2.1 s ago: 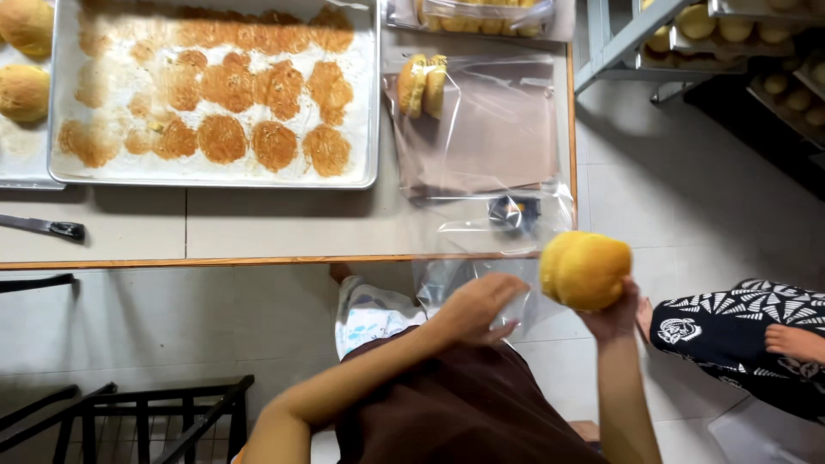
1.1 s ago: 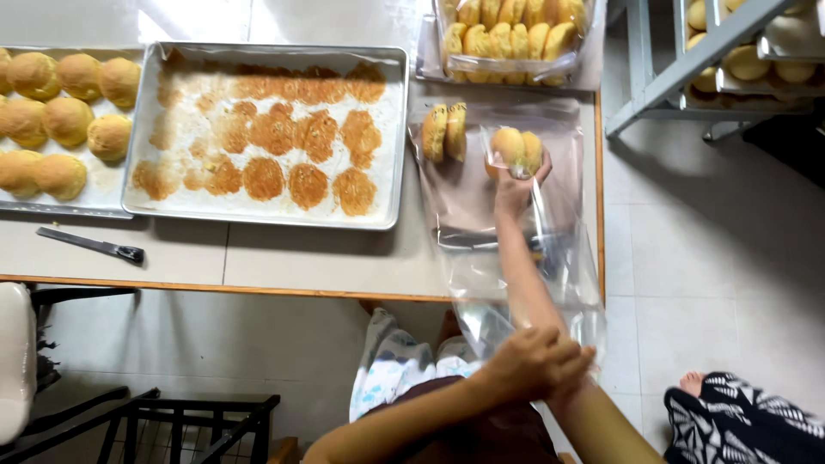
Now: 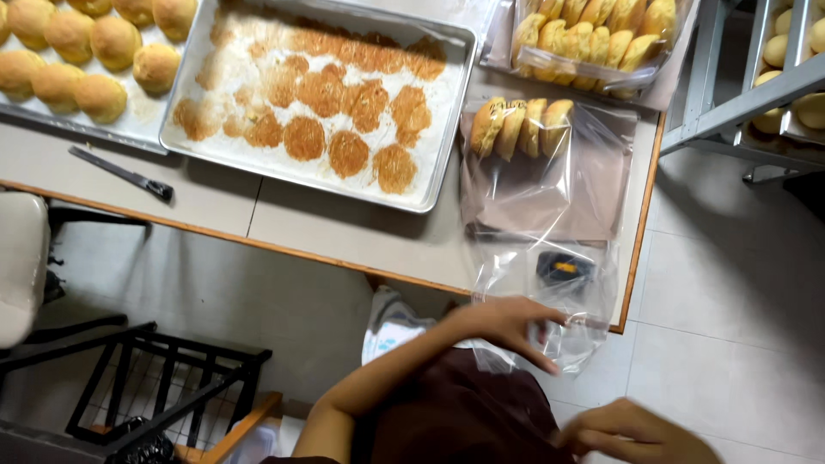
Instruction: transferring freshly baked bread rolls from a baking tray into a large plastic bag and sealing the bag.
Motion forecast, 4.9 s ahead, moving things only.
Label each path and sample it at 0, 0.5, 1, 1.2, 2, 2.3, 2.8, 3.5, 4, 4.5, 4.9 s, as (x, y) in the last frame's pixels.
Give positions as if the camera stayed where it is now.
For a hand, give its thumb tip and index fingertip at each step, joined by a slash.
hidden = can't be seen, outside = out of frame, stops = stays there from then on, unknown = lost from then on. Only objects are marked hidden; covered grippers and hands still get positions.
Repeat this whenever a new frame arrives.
deep baking tray with stained paper: (322, 98) (322, 98) (329, 75) (339, 31) outside outside stops
flat baking tray with white paper: (84, 64) (84, 64) (84, 64) (84, 64) (84, 64) (84, 64) (92, 69) (96, 124) (230, 138) (323, 153) (330, 158)
black-handled knife: (124, 174) (124, 174) (124, 174) (124, 174) (124, 174) (124, 174) (117, 218) (26, 245) (164, 56) (321, 2) (316, 12)
large clear plastic bag: (544, 226) (563, 218) stops
left hand: (550, 358)/(566, 318) (307, 187)/(290, 198) (322, 168)/(311, 174) (332, 123)/(321, 129) (285, 79)/(285, 86) (129, 170)/(92, 187) (155, 227)/(152, 235) (61, 252)/(70, 259) (167, 99)/(175, 98) (297, 8)/(299, 12) outside
right hand: (573, 427)/(561, 453) (440, 229)/(464, 219) (458, 187)/(468, 175) (462, 149)/(469, 156) (455, 79)/(467, 93) (363, 99)/(373, 100) (196, 127)/(218, 93) (208, 183)/(229, 154) (351, 211)/(373, 183) (442, 227)/(458, 216) (445, 239)/(459, 226)

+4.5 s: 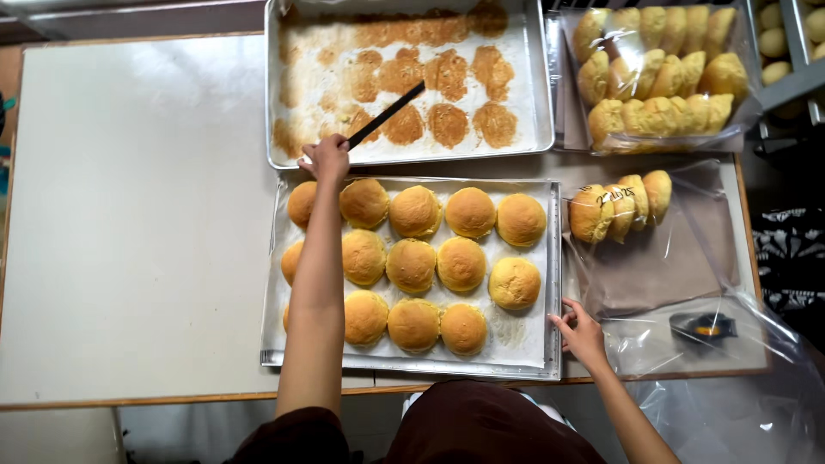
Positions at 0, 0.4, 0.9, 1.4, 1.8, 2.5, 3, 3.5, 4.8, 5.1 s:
large clear plastic bag: (670, 290) (670, 290) (670, 290) (670, 290) (670, 290) (670, 290) (670, 290) (688, 309) (713, 327) (694, 324)
golden bread roll: (514, 282) (514, 282) (514, 282) (509, 261) (514, 206) (548, 224) outside (730, 436) (703, 208) (698, 205)
golden bread roll: (521, 219) (521, 219) (521, 219) (521, 219) (521, 219) (544, 241) outside (714, 451) (681, 207) (674, 201)
left hand: (347, 142)/(348, 144) (336, 138)/(330, 129) (424, 327)/(431, 319) (382, 350)/(392, 356) (381, 354)/(401, 362) (449, 379)/(453, 399) outside (788, 433)/(793, 420) outside outside/(726, 428)
right hand: (553, 316)/(561, 299) (552, 322)/(559, 304) (528, 283)/(539, 285) (503, 237)/(530, 244) (525, 187)/(535, 204) (552, 216)/(543, 207) outside (720, 433)/(696, 400) (668, 226)/(707, 196) (650, 241)/(693, 233)

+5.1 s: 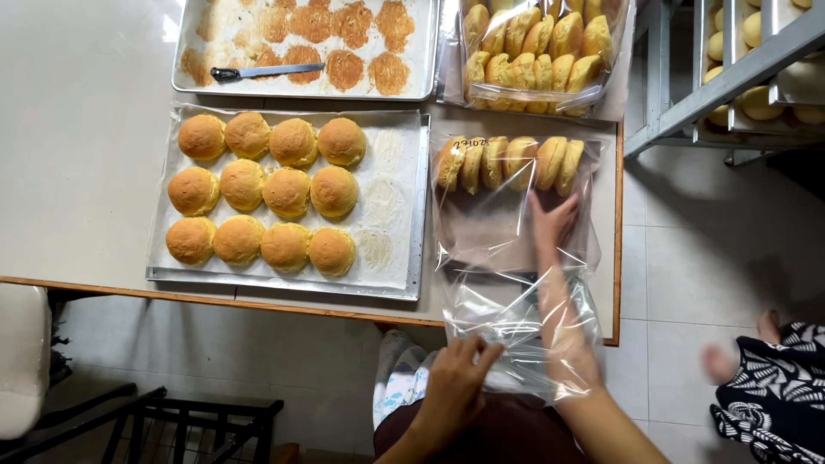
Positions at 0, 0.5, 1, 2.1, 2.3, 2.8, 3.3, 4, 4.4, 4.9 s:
large clear plastic bag: (518, 258) (512, 249) (507, 239) (504, 241) (504, 241) (504, 241) (504, 241) (504, 241) (505, 234) (500, 220)
golden bread roll: (331, 251) (331, 251) (331, 251) (333, 233) (338, 227) (278, 241) (305, 234) (404, 280) (593, 393) (509, 273)
golden bread roll: (285, 246) (285, 246) (285, 246) (285, 246) (285, 246) (285, 246) (310, 244) (400, 301) (559, 369) (481, 277)
left hand: (466, 381)/(501, 345) (458, 394)/(479, 365) (454, 362)/(472, 343) (326, 228)/(330, 253) (342, 209)/(335, 235) (272, 232)/(263, 240) (301, 226)/(292, 240) (392, 270)/(386, 245) (488, 369)/(505, 333) (510, 323)/(525, 302)
right hand: (527, 194)/(575, 192) (450, 258)/(460, 231) (469, 399)/(466, 376) (396, 268)/(397, 266) (397, 267)/(397, 266) (398, 270)/(397, 269) (349, 252)/(364, 246) (419, 291)/(424, 266) (616, 409)/(595, 364) (487, 299)/(521, 278)

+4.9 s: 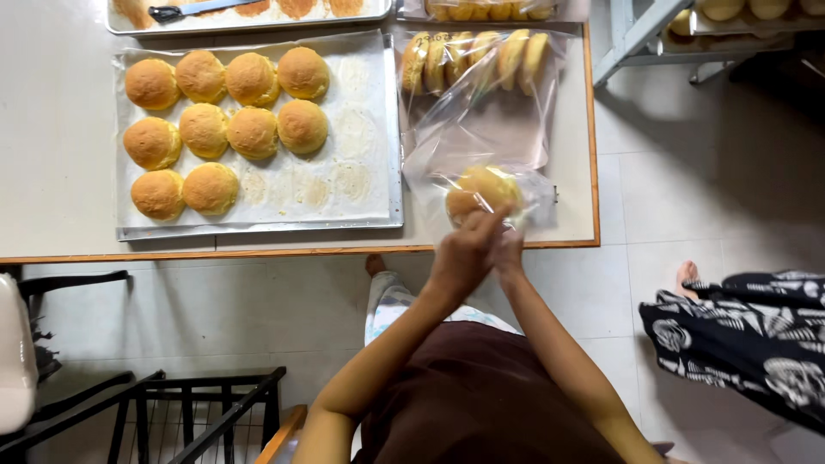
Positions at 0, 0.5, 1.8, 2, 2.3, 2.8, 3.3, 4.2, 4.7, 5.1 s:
large clear plastic bag: (480, 135) (478, 155) (488, 164) (482, 154) (464, 136) (460, 141) (460, 141) (487, 150) (483, 136) (486, 144)
golden bread roll: (494, 193) (453, 99) (444, 103) stops
golden bread roll: (467, 202) (429, 108) (421, 106) stops
golden bread roll: (302, 128) (302, 128) (308, 124) (314, 118) (316, 117) (254, 132) (274, 118) (587, 308) (501, 155) (486, 104)
golden bread roll: (253, 133) (253, 133) (253, 133) (253, 133) (253, 133) (253, 133) (282, 132) (549, 299) (472, 156) (465, 107)
left hand: (499, 231)/(511, 205) (528, 279)/(529, 265) (304, 131)/(302, 159) (309, 104)/(300, 131) (307, 96)/(306, 114) (248, 117)/(232, 157) (265, 110)/(258, 124) (469, 299)/(493, 242) (499, 239)/(515, 229) (472, 269)/(491, 265)
right hand: (475, 223)/(506, 198) (418, 122)/(463, 99) (534, 284)/(545, 282) (499, 277)/(511, 275) (472, 252)/(485, 255) (468, 244)/(477, 242) (485, 260)/(482, 260) (546, 261)/(520, 254) (494, 158)/(507, 155) (452, 126)/(504, 95)

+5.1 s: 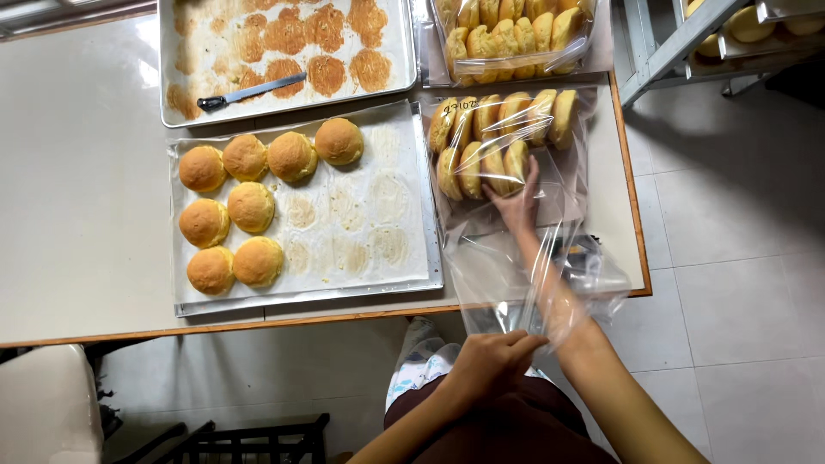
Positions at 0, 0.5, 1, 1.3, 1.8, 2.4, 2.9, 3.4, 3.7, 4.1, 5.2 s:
golden bread roll: (338, 140) (338, 140) (338, 140) (342, 136) (342, 140) (286, 148) (307, 148) (422, 247) (588, 316) (562, 349) (572, 163)
golden bread roll: (291, 156) (291, 156) (291, 156) (291, 156) (291, 156) (291, 156) (314, 159) (427, 265) (544, 309) (532, 352) (544, 164)
left hand: (522, 349)/(541, 344) (531, 349)/(541, 332) (401, 239)/(406, 230) (357, 136)/(330, 161) (342, 122)/(329, 138) (282, 134)/(280, 162) (310, 143)/(291, 158) (420, 246)/(416, 213) (516, 335)/(497, 273) (538, 316)/(538, 303) (567, 342)/(571, 332)
right hand: (483, 186)/(533, 155) (496, 214)/(534, 199) (525, 295)/(507, 310) (402, 286)/(415, 280) (431, 279)/(442, 275) (433, 278)/(442, 274) (417, 288)/(428, 280) (464, 248)/(446, 232) (629, 318)/(589, 289) (583, 346)/(560, 325) (513, 266)/(547, 232)

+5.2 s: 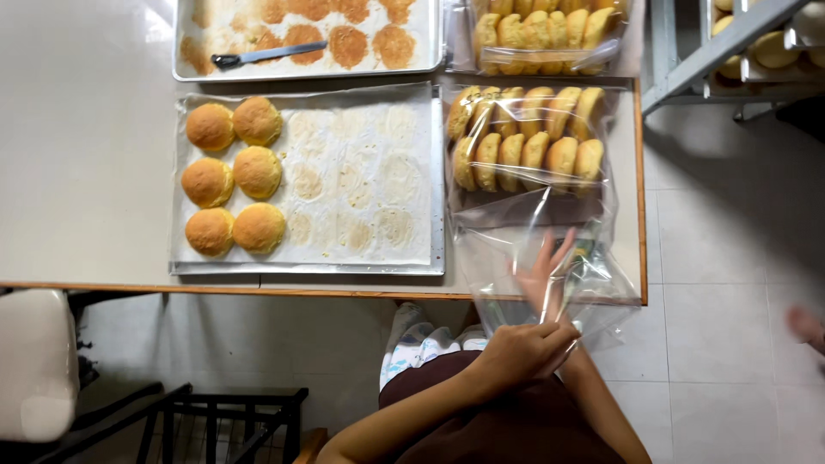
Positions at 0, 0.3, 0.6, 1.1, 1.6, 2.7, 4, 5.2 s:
golden bread roll: (258, 228) (258, 228) (258, 228) (272, 228) (223, 220) (323, 252) (620, 414) (506, 203)
golden bread roll: (209, 231) (209, 231) (209, 231) (209, 231) (209, 231) (335, 262) (586, 399) (482, 203)
left hand: (565, 345)/(570, 336) (528, 348)/(528, 345) (390, 291)/(393, 278) (270, 217)/(253, 253) (217, 210)/(211, 224) (308, 245)/(320, 230) (515, 334)/(523, 324) (520, 367)/(525, 350)
right hand: (514, 265)/(553, 235) (490, 434)/(473, 419) (422, 252)/(426, 239) (436, 264)/(443, 262) (444, 261)/(445, 259) (401, 255)/(394, 242) (638, 427)/(581, 357) (479, 222)/(489, 208)

